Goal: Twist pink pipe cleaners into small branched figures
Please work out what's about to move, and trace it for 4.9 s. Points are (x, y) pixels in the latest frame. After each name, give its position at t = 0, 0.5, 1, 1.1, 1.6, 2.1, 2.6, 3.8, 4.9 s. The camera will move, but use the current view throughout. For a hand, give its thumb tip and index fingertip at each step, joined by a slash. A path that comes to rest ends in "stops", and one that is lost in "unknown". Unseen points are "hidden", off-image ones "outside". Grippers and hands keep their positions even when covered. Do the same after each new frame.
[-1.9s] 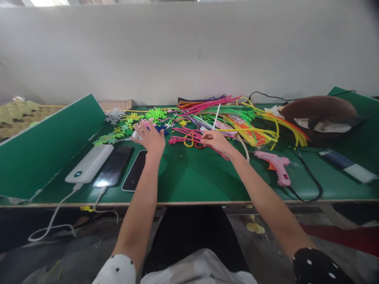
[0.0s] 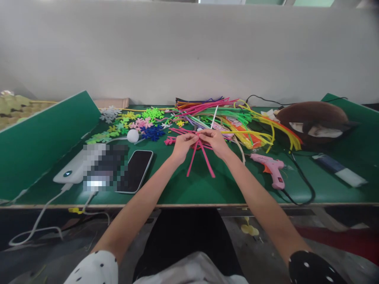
pink pipe cleaner: (198, 140) (197, 142) (197, 142) (197, 142) (200, 144) (197, 143) (195, 147) (192, 149) (195, 151)
white pipe cleaner: (214, 117) (214, 117) (214, 117) (214, 117) (214, 117) (214, 117) (214, 117) (210, 119) (203, 116)
left hand: (201, 137)/(200, 140) (200, 139)/(197, 141) (200, 139)/(196, 142) (200, 141)/(196, 143) (201, 141)/(198, 141) (197, 136)/(197, 138) (196, 142)/(196, 147) (195, 145)/(193, 148) (198, 146)/(197, 150)
right hand: (198, 136)/(196, 134) (195, 138)/(196, 138) (196, 136)/(197, 139) (196, 136)/(197, 138) (196, 136)/(197, 137) (195, 141)/(196, 142) (201, 140)/(198, 144) (210, 129)/(207, 126) (188, 123)/(188, 119)

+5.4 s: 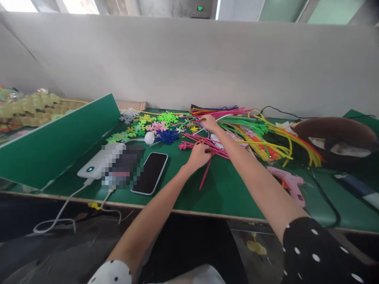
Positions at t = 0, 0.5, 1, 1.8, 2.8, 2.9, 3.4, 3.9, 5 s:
pink pipe cleaner: (210, 159) (203, 148) (209, 151) (210, 149) (208, 148) (207, 147) (209, 147) (211, 148) (210, 150)
left hand: (213, 153)/(214, 156) (203, 145)/(203, 149) (211, 147)/(209, 152) (212, 142)/(210, 146) (210, 140)/(208, 144) (209, 139)/(208, 144) (210, 141)/(208, 146) (214, 143)/(210, 149) (211, 148)/(208, 152)
right hand: (203, 123)/(198, 121) (210, 140)/(206, 142) (214, 143)/(211, 145) (211, 144)/(210, 143) (210, 147)/(204, 142) (210, 147)/(203, 142) (211, 143)/(208, 141) (213, 142)/(211, 144) (212, 144)/(213, 148)

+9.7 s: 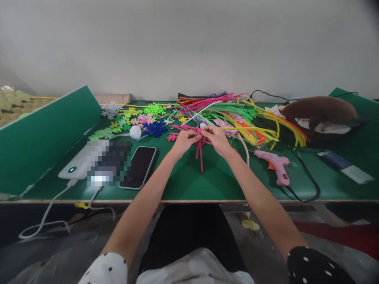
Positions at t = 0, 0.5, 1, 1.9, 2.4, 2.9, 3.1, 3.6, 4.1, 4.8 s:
left hand: (203, 136)/(201, 140) (199, 135)/(200, 140) (199, 135)/(199, 140) (198, 137)/(197, 139) (199, 139)/(197, 141) (200, 140)/(199, 144) (198, 138)/(197, 141) (197, 131)/(195, 137) (198, 135)/(196, 141) unknown
right hand: (201, 132)/(201, 133) (199, 132)/(201, 134) (199, 134)/(200, 137) (197, 137)/(199, 140) (199, 141)/(199, 142) (200, 140)/(199, 142) (199, 138)/(199, 140) (198, 132)/(197, 133) (199, 135)/(201, 136) (200, 131)/(198, 134)

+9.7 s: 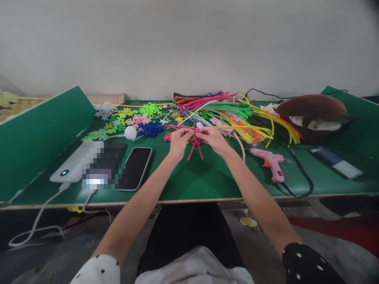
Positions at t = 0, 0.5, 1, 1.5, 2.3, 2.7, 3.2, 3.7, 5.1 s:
pink pipe cleaner: (195, 136) (195, 135) (198, 135) (199, 137) (201, 138) stops
left hand: (194, 132)/(194, 133) (195, 132)/(195, 133) (199, 134)/(198, 132) (197, 136)/(197, 136) (199, 139)/(201, 138) (199, 140)/(200, 140) (197, 141)/(196, 144) (199, 141)/(197, 145) (198, 140)/(197, 148)
right hand: (194, 135)/(198, 137) (194, 135)/(198, 136) (196, 134)/(198, 136) (196, 138)/(198, 138) (200, 141)/(201, 139) stops

